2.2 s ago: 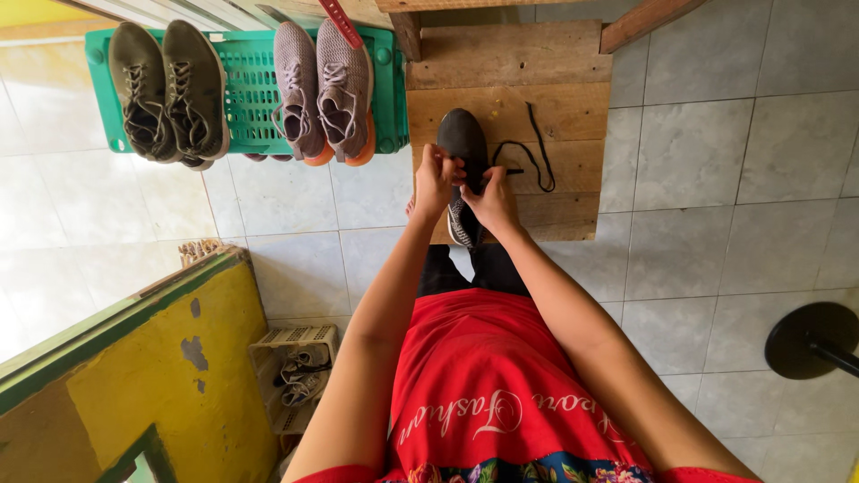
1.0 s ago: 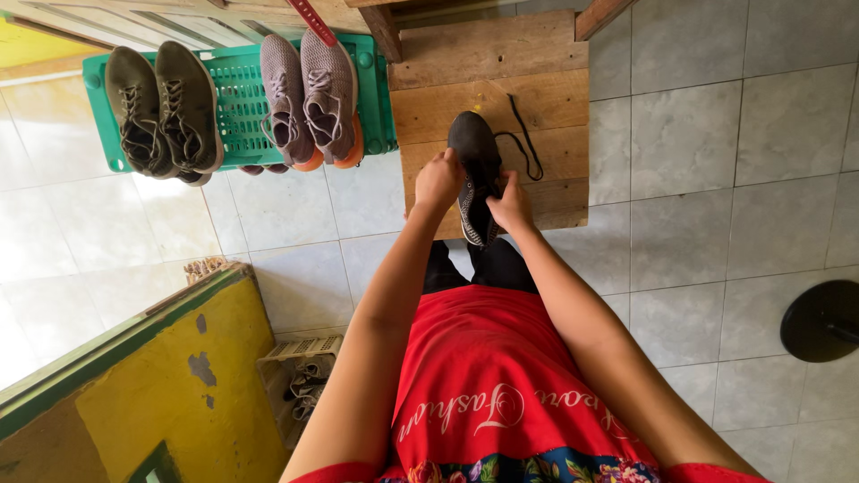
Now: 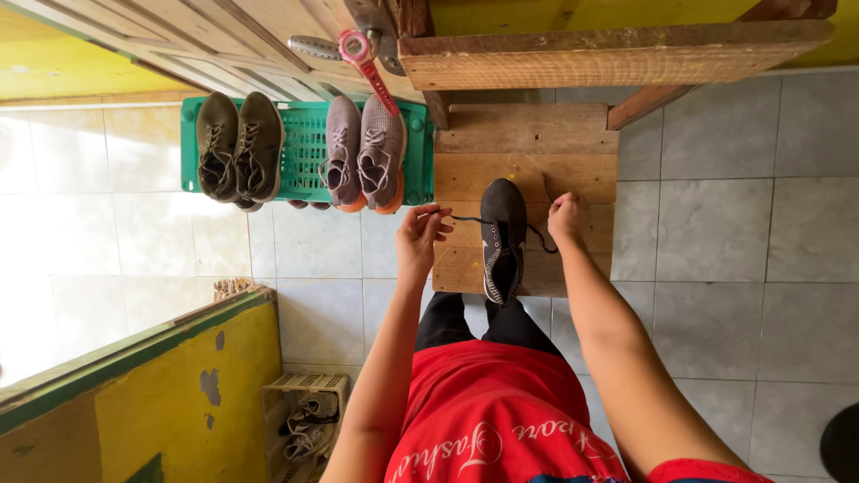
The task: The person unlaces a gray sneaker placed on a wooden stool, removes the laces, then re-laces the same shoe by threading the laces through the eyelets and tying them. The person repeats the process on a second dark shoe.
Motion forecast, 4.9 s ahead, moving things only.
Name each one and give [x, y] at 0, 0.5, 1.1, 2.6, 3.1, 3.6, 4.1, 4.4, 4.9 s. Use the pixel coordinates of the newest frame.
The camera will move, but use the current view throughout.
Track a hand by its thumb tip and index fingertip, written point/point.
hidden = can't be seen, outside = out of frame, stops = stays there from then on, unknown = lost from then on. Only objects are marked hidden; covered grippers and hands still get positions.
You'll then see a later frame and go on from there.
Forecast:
black shoelace: [494, 223] [523, 213] [523, 171] [547, 176] [512, 217] [529, 218] [530, 216] [525, 219] [513, 224]
left hand: [436, 216]/[438, 211] [490, 184]/[492, 174] [494, 172]/[496, 164] [541, 189]/[537, 181] [471, 191]/[474, 190] [498, 241]/[496, 238] [503, 239]/[501, 239] [502, 260]/[501, 256] [498, 240]/[495, 238]
right hand: [554, 202]/[565, 198] [540, 189]/[540, 187] [522, 180]/[526, 174] [545, 179]/[549, 176] [542, 207]/[557, 197] [510, 251]/[516, 246] [510, 243]/[513, 237] [508, 257]/[509, 261] [511, 243]/[517, 234]

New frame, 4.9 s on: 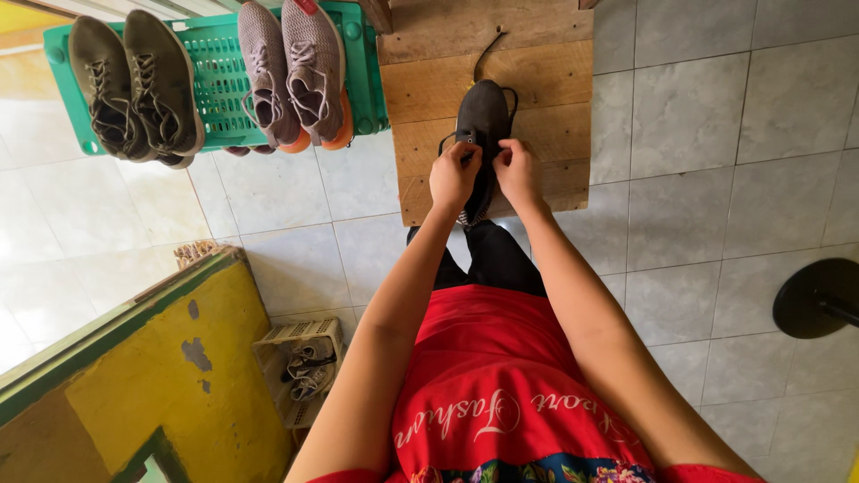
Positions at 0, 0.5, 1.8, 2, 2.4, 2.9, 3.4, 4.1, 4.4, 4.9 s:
black shoelace: [494, 129] [504, 131] [504, 134] [506, 135] [505, 140] [512, 154] [510, 153] [510, 165] [511, 141] [514, 134]
left hand: [479, 151]/[475, 149] [490, 151]/[488, 149] [488, 151]/[487, 151] [490, 151]/[489, 150] [493, 152]/[492, 151] [477, 176]/[449, 143] [458, 178]/[438, 160] [460, 175]/[449, 152] [465, 182]/[452, 158] [512, 152]/[500, 132]
right hand: [493, 152]/[499, 140] [501, 158]/[500, 149] [496, 156]/[498, 154] [497, 157]/[502, 153] [503, 156]/[502, 153] [536, 156]/[547, 147] [546, 157]/[551, 157] [525, 175]/[532, 173] [513, 127]/[528, 118] [553, 98]/[550, 96]

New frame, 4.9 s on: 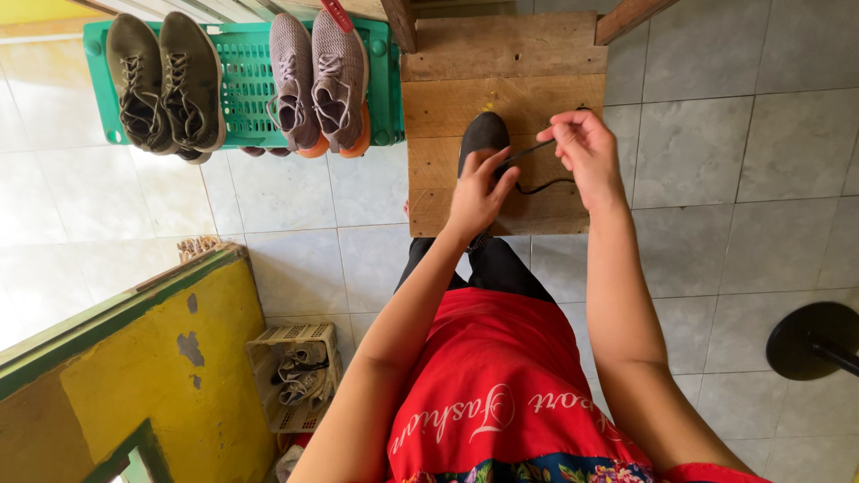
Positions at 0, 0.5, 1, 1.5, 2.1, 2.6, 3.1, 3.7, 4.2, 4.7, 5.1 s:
dark gray sneaker: [483, 156] [483, 156] [483, 156] [483, 156] [472, 176] [472, 178] [471, 180] [473, 177] [472, 177] stops
black shoelace: [521, 157] [554, 183] [526, 176] [519, 188] [522, 190] [517, 192] [519, 193] [521, 190] stops
left hand: [518, 174]/[507, 154] [534, 179]/[535, 172] [526, 164]/[523, 159] [492, 201]/[484, 204] [465, 184]/[463, 170] [462, 178]/[464, 170] [464, 178]/[463, 175] [469, 180]/[470, 173] [465, 179]/[461, 173] stops
right hand: [559, 125]/[557, 123] [583, 119]/[579, 113] [530, 174]/[540, 129] [499, 211]/[501, 205] [474, 178]/[479, 179] [476, 176]/[477, 176] stops

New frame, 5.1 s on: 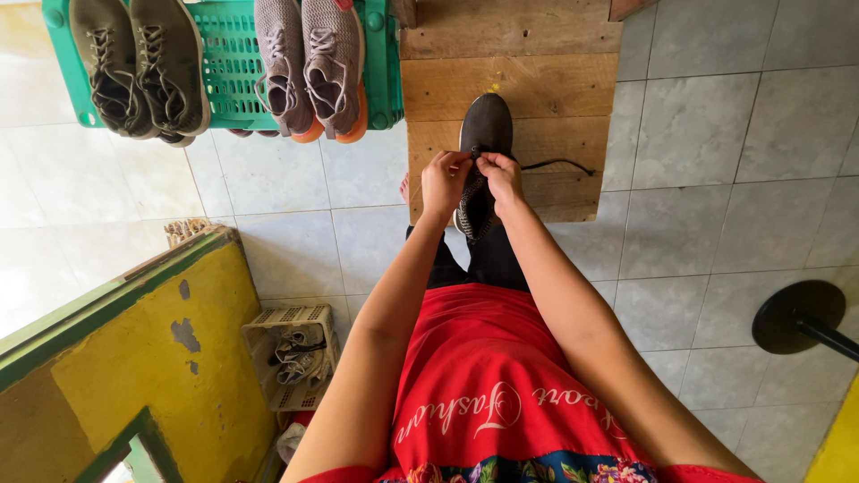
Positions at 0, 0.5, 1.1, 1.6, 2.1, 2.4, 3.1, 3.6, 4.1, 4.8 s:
black shoelace: [522, 168] [523, 166] [523, 167] [525, 168] [524, 167] [520, 164] [482, 152] [480, 152] [480, 154] [494, 156]
left hand: [468, 161]/[467, 155] [474, 161]/[467, 157] [469, 162]/[465, 158] [473, 163]/[467, 159] [471, 163]/[464, 161] [465, 162]/[457, 163] [434, 139]/[434, 138] [460, 155]/[447, 145] [421, 159]/[414, 157] [473, 163]/[473, 163]
right hand: [478, 158]/[475, 156] [479, 160]/[478, 156] [477, 160]/[475, 158] [478, 163]/[478, 159] [479, 162]/[475, 158] [476, 163]/[474, 159] [481, 172]/[505, 163] [495, 163]/[504, 154] [506, 154]/[512, 151] [487, 163]/[482, 150]

